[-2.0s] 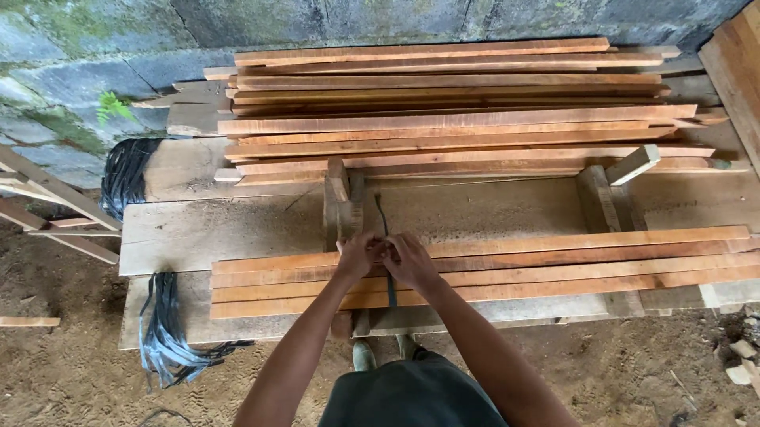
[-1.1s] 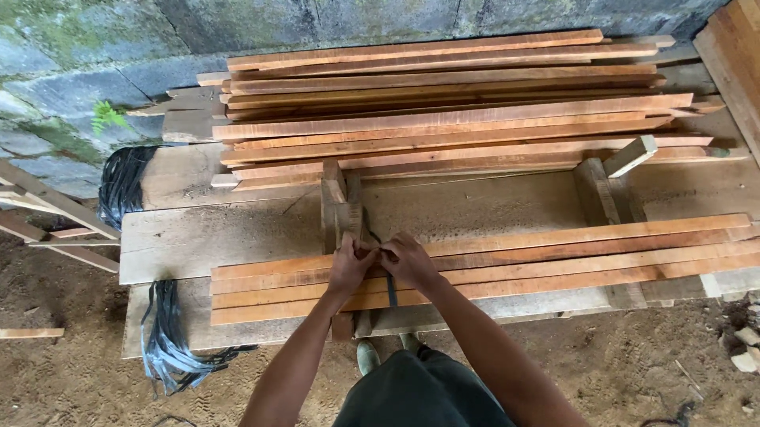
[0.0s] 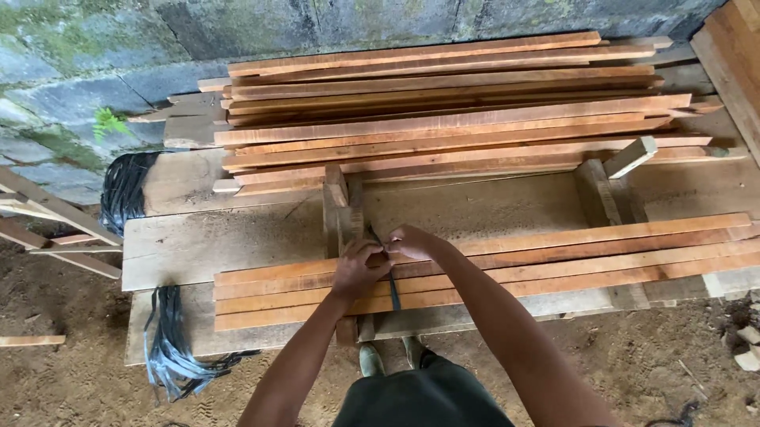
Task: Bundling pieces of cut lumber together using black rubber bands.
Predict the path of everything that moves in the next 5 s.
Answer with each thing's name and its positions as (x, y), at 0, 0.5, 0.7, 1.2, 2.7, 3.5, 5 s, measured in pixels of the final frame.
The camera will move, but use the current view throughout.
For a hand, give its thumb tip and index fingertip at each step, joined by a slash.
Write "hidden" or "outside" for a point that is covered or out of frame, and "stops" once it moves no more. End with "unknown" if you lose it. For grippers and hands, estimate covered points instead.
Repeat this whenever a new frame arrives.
left hand: (388, 256)/(382, 251) (386, 254)/(381, 254) (386, 260)/(380, 261) (390, 265)/(382, 261) (377, 253)/(377, 267) (373, 265)/(382, 264) (330, 289)/(317, 262)
right hand: (388, 250)/(391, 253) (388, 247)/(392, 244) (391, 243)/(394, 239) (391, 237)/(401, 238) (380, 209)/(390, 217) (392, 208)/(394, 219) (399, 276)/(412, 247)

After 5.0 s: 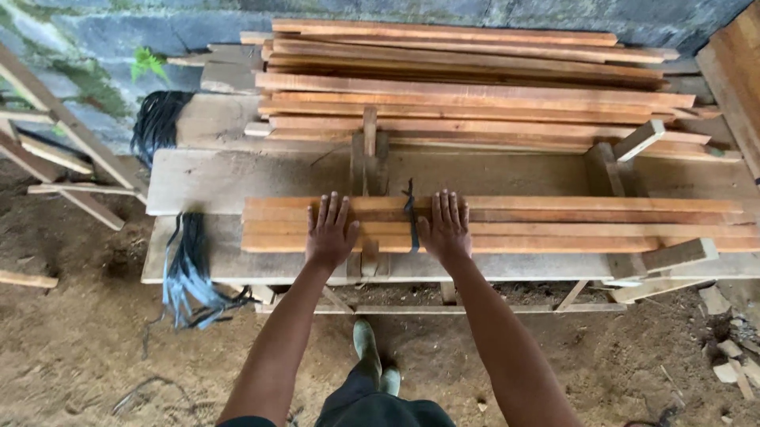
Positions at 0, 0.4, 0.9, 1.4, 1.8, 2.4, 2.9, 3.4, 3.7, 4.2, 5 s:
bundle of cut wooden slats: (503, 225) (507, 214) (506, 223) (484, 215) (493, 220) stops
black rubber band: hidden hidden hidden hidden hidden (189, 247) (216, 253) (332, 280) (390, 290) (452, 279) (445, 209)
left hand: (356, 224)/(347, 198) (355, 250)/(346, 213) (295, 265)/(305, 229) (266, 266)/(271, 224) (237, 238)/(234, 223) (192, 232)/(202, 224) (226, 251)/(233, 245) (327, 269)/(314, 248) (380, 282)/(385, 268) (419, 261)/(419, 249) (359, 176)/(368, 176)
right hand: (422, 219)/(437, 195) (419, 225)/(439, 204) (348, 209)/(371, 217) (355, 220)/(369, 230) (359, 218)/(372, 226) (356, 218)/(371, 230) (330, 219)/(351, 225) (334, 275)/(327, 295) (388, 274)/(377, 258) (455, 278)/(449, 289) (493, 229)/(490, 234)

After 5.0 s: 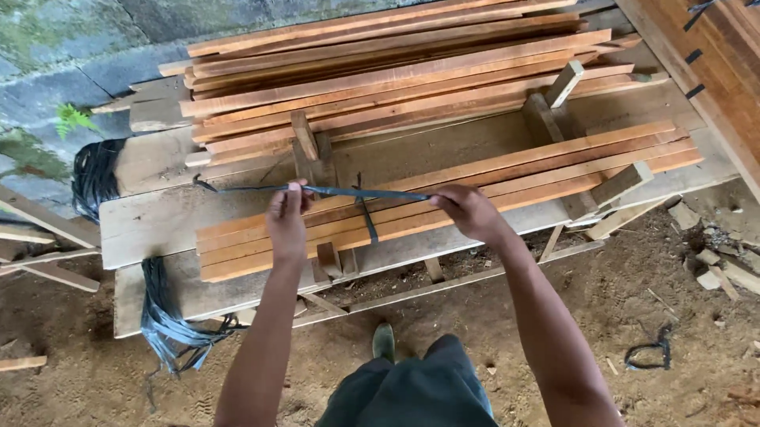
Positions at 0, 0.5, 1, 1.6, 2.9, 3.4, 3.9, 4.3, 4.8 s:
black rubber band: (386, 195) (426, 154) (467, 141) (499, 125) (511, 121) (515, 114) (498, 94) (505, 91) (535, 90)
left hand: (294, 186)/(305, 183) (335, 156)/(339, 159) (456, 131)/(457, 127) (432, 130)/(435, 126) (419, 135)/(425, 141) (410, 131)/(418, 141) (460, 99)/(466, 109) (452, 102)/(455, 112) (483, 94)/(491, 105)
right hand: (434, 201)/(434, 207) (496, 154)/(499, 150) (460, 144)/(455, 139) (513, 128)/(507, 127) (541, 119)/(529, 124) (559, 111)/(554, 113) (498, 112)/(501, 76) (510, 91)/(505, 82) (531, 99)/(524, 89)

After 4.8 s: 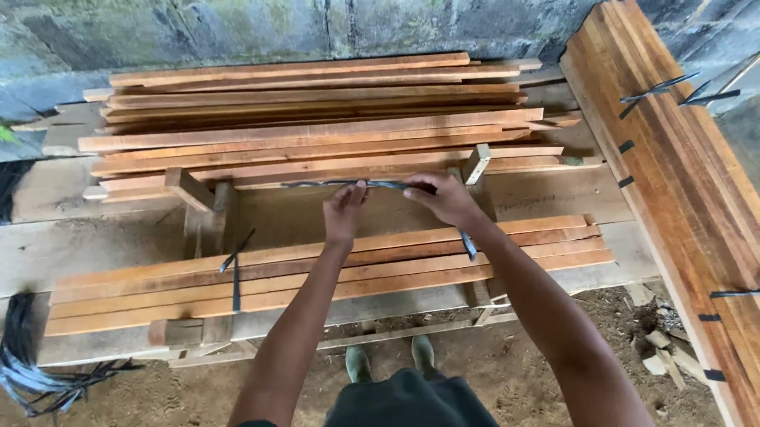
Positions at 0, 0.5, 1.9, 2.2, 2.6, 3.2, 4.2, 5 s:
black rubber band: (416, 187) (475, 176) (469, 194) (451, 208) (440, 218) (437, 223) (456, 227) (462, 260)
left hand: (363, 182)/(368, 195) (387, 241)/(377, 232) (381, 240)/(375, 231) (382, 241)/(374, 232) (385, 239)/(375, 229) (387, 296)/(407, 283) (434, 310)/(432, 306) (468, 316)/(467, 313)
right hand: (407, 198)/(403, 185) (454, 169)/(454, 168) (454, 189)/(465, 195) (446, 210)/(442, 208) (443, 219)/(436, 219) (440, 218)/(438, 217) (455, 223)/(467, 230) (470, 298)/(466, 275)

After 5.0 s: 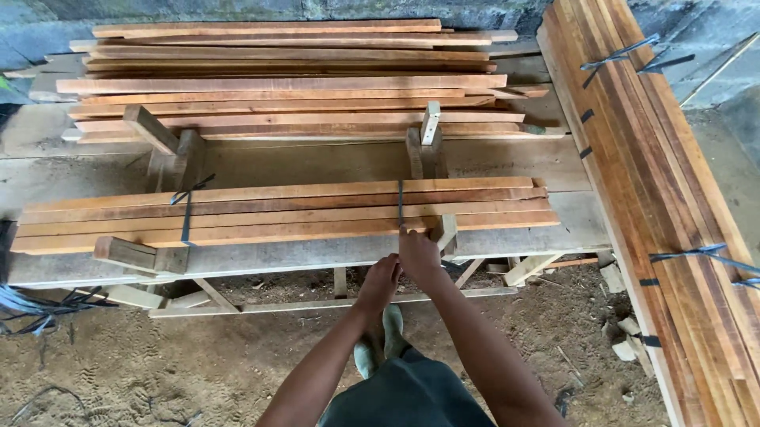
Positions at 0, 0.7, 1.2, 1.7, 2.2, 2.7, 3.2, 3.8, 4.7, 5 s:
black rubber band: (401, 213) (398, 224) (393, 206) (390, 201) stops
left hand: (400, 265)/(401, 263) (398, 271)/(400, 271) (389, 173)/(386, 173) (387, 164)/(381, 166) (391, 172)/(380, 176) (396, 167)/(388, 168) (394, 165)/(389, 166) (400, 175)/(392, 173) (389, 166)/(384, 186) (396, 160)/(385, 182)
right hand: (406, 250)/(406, 230) (400, 239)/(397, 240) (412, 182)/(402, 178) (412, 171)/(417, 168) (411, 161)/(410, 163) (405, 149)/(403, 157) (400, 166)/(398, 161) (405, 163)/(405, 170) (405, 163)/(402, 158) (405, 168)/(401, 159)

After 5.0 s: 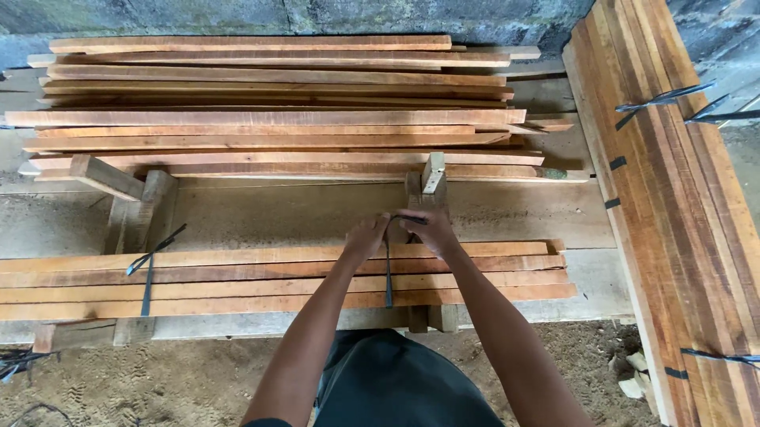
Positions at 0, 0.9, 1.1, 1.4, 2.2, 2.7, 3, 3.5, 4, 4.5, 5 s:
black rubber band: (387, 259) (388, 256) (400, 253) (395, 253) (399, 253) (397, 255) (396, 250) (401, 250) (402, 256) stops
left hand: (396, 214)/(384, 230) (392, 217)/(387, 234) (388, 208)/(380, 233) (390, 213)/(383, 222) (397, 225)/(388, 235) (396, 219)/(389, 225) (394, 223)/(382, 238) (401, 234)/(387, 234) (401, 243)/(392, 265) (391, 240)/(401, 259) (380, 247)/(390, 263)
right hand: (405, 224)/(402, 212) (407, 209)/(413, 215) (424, 201)/(423, 204) (407, 210)/(409, 210) (416, 206)/(413, 209) (397, 220)/(396, 227) (398, 218)/(400, 220) (412, 207)/(414, 207) (409, 207)/(414, 207) (407, 209)/(411, 223) (407, 195)/(400, 202)

